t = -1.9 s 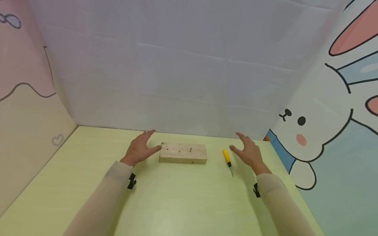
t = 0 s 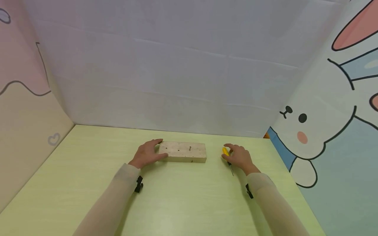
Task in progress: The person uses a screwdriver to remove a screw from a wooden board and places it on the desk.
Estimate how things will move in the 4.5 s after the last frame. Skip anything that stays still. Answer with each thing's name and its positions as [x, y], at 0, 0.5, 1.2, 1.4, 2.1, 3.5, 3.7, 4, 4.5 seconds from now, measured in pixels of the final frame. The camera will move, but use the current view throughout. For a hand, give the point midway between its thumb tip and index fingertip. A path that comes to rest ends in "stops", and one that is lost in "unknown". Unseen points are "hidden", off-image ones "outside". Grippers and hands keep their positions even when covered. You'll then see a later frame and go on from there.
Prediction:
yellow-handled screwdriver: [227, 159] [228, 158] [229, 156] [229, 153] [228, 150] [215, 135] [212, 133] [206, 131] [198, 133]
right hand: [222, 151] [224, 151] [224, 149] [224, 147] [224, 143] [214, 128] [212, 127] [208, 125] [201, 126]

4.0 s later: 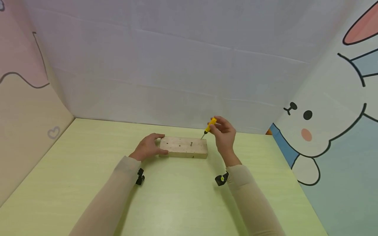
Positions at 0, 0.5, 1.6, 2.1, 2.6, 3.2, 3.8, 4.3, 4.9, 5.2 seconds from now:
yellow-handled screwdriver: [209, 128] [200, 130] [198, 130] stops
right hand: [210, 121] [203, 122] [199, 123] [194, 124] stops

